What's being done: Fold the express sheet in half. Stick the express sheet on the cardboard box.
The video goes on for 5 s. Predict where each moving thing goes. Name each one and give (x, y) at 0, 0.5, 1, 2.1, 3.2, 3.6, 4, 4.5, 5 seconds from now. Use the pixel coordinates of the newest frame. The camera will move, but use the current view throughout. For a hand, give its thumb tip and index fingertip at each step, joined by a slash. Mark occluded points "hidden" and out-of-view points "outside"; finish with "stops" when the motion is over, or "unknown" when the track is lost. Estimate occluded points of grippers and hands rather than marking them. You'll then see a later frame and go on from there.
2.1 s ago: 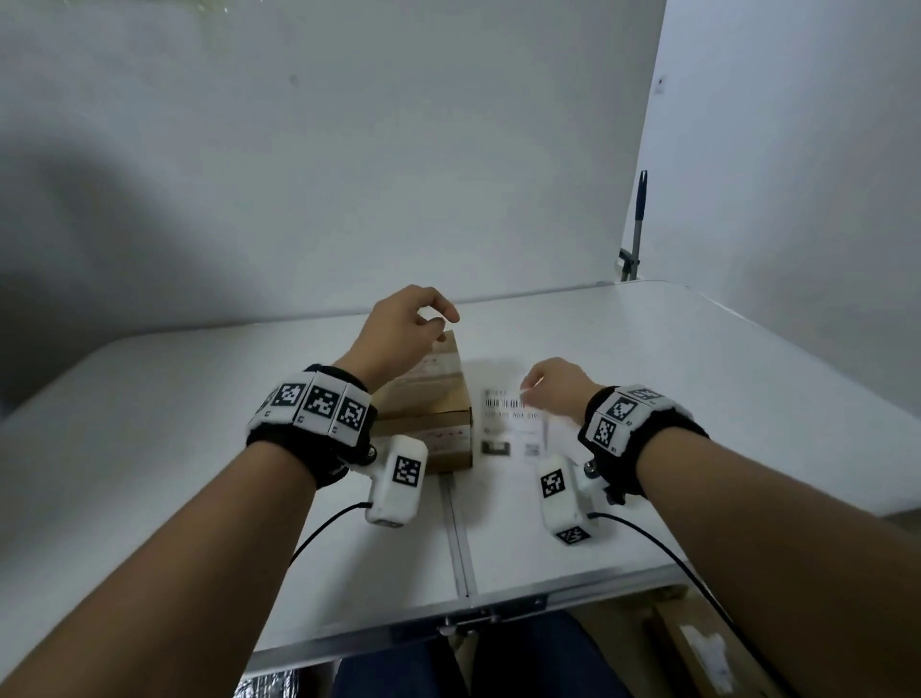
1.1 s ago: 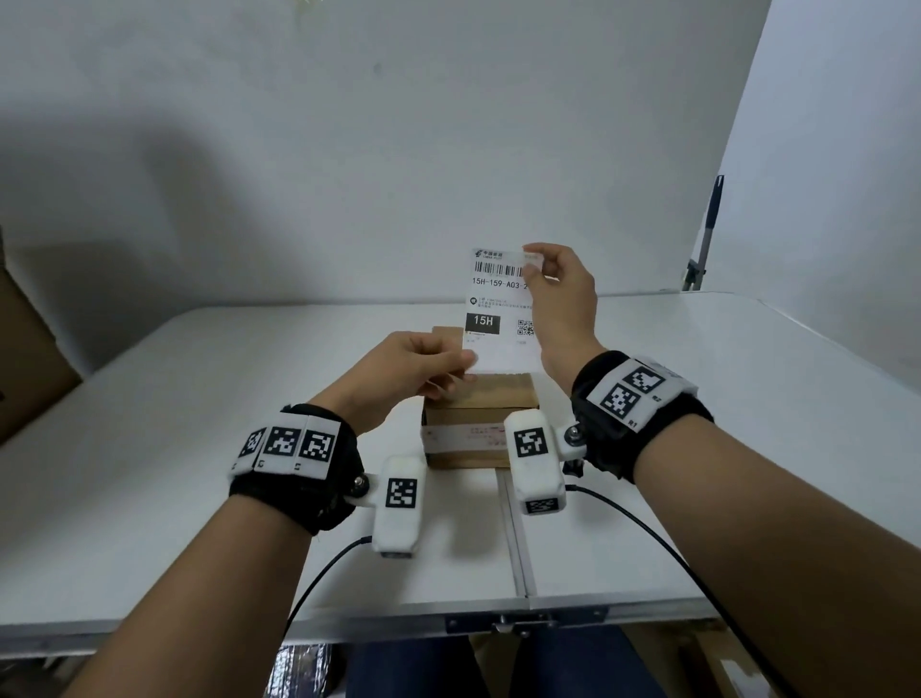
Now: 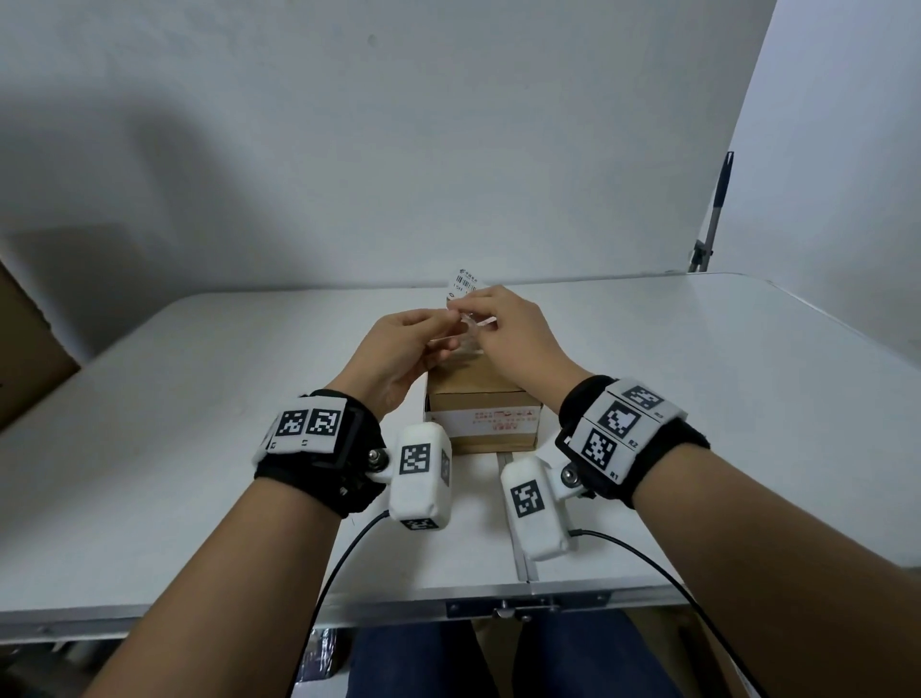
white printed express sheet: (466, 305) (457, 311) (467, 317) (479, 299) (526, 308) (538, 314) (578, 310) (546, 290) (530, 285)
translucent label backing paper: hidden hidden hidden hidden (492, 324) (456, 314) (376, 315) (393, 350) hidden
left hand: (457, 314)/(465, 317) (459, 322)/(464, 330) (468, 325)/(474, 330) (475, 300)/(473, 297) (471, 314)/(481, 307) (414, 320)/(430, 306) (337, 333)/(345, 316) (367, 319)/(375, 295) (508, 278)/(538, 247)
right hand: (474, 322)/(448, 304) (455, 311)/(455, 311) (475, 311)/(469, 318) (481, 295)/(479, 305) (561, 290)/(551, 295) (586, 304)/(580, 303) (611, 302)/(601, 299) (579, 272)/(569, 274) (545, 254)/(539, 265)

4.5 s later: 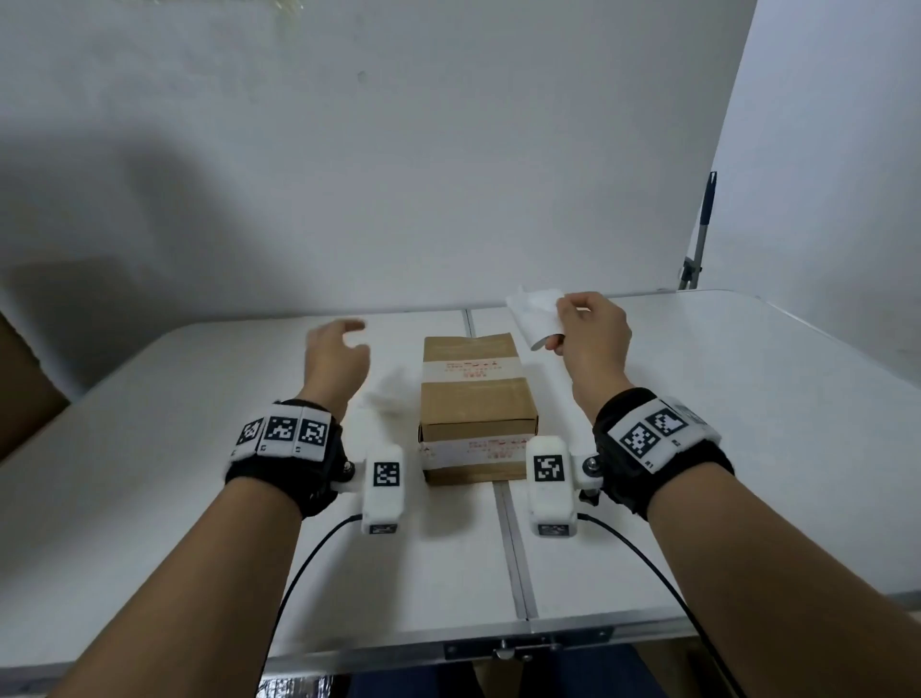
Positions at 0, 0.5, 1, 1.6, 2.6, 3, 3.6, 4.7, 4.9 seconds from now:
white printed express sheet: (537, 317) (520, 314) (511, 323) (507, 346) (486, 361) (485, 367) (483, 371) stops
left hand: (360, 349)/(367, 324) (498, 307)/(527, 275) (486, 305)/(489, 307) (485, 349)/(486, 347) (457, 384)/(465, 376) (456, 390)/(470, 378) (456, 396)/(467, 388) (505, 410)/(502, 381) (504, 410)/(496, 383)
right hand: (568, 299)/(559, 301) (534, 283)/(528, 293) (522, 303)/(509, 302) (530, 328)/(515, 309) (501, 335)/(501, 335) (499, 345)/(495, 344) (501, 347)/(496, 346) (554, 378)/(513, 380) (550, 390)/(494, 373)

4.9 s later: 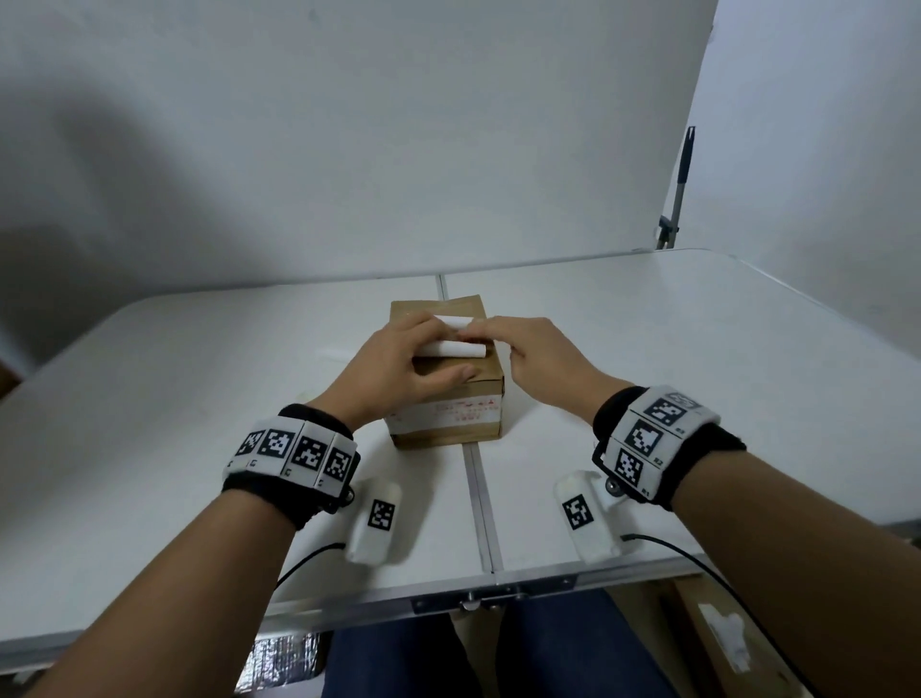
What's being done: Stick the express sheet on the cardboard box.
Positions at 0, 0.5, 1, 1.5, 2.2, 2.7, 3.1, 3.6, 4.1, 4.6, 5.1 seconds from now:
white printed express sheet: (453, 335) (450, 333) (452, 336) (455, 341) (447, 352) (449, 349) (450, 343) (457, 327) (446, 322) stops
small brown cardboard box: (448, 376) (448, 376) (448, 376) (446, 382) (442, 385) (443, 385) (444, 383) (451, 365) (445, 359) stops
left hand: (470, 370)/(463, 344) (470, 372)/(469, 354) (469, 371)/(443, 364) (459, 389)/(445, 364) (458, 393)/(456, 365) (459, 393)/(448, 369) (459, 391)/(444, 368) (471, 370)/(448, 353) (436, 363)/(438, 329) (437, 365)/(434, 330) (433, 370)/(416, 294)
right hand: (518, 350)/(461, 334) (497, 347)/(440, 323) (480, 341)/(442, 306) (521, 335)/(475, 310) (424, 317)/(414, 331) (451, 321)/(435, 311) (475, 335)/(462, 313) (481, 346)/(459, 336) (469, 353)/(459, 331) (497, 381)/(461, 337) (452, 380)/(438, 324)

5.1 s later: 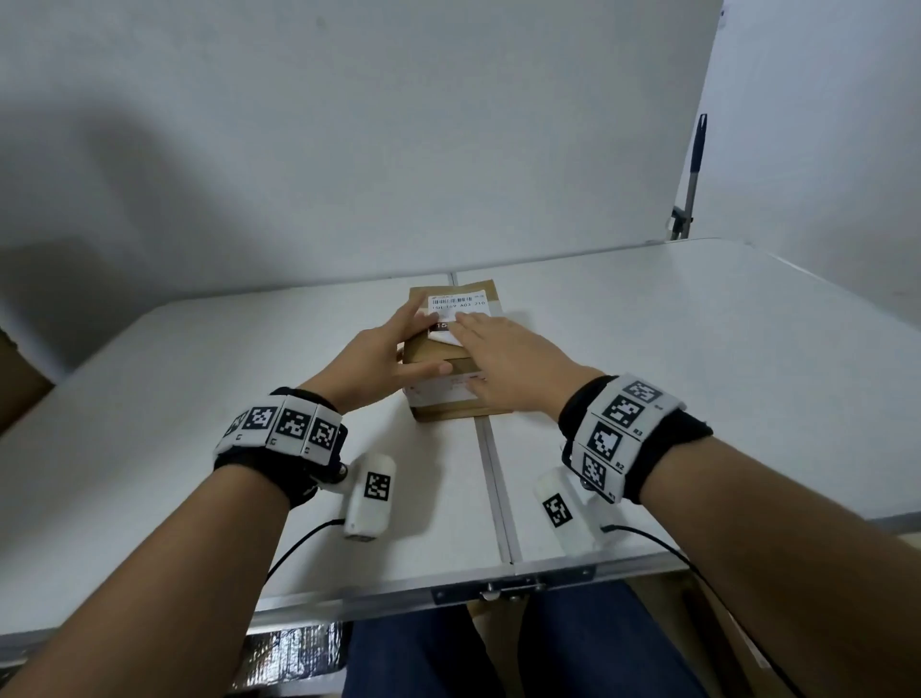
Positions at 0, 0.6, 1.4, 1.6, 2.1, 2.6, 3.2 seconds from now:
left hand: (447, 365)/(429, 290) (431, 366)/(420, 294) (440, 370)/(439, 317) (439, 371)/(439, 324) (437, 370)/(437, 322) (447, 328)/(443, 316) (420, 264)/(425, 261)
right hand: (466, 375)/(451, 320) (445, 385)/(419, 327) (495, 375)/(470, 326) (507, 376)/(475, 329) (557, 365)/(525, 331) (455, 272)/(444, 252) (441, 224)/(432, 213)

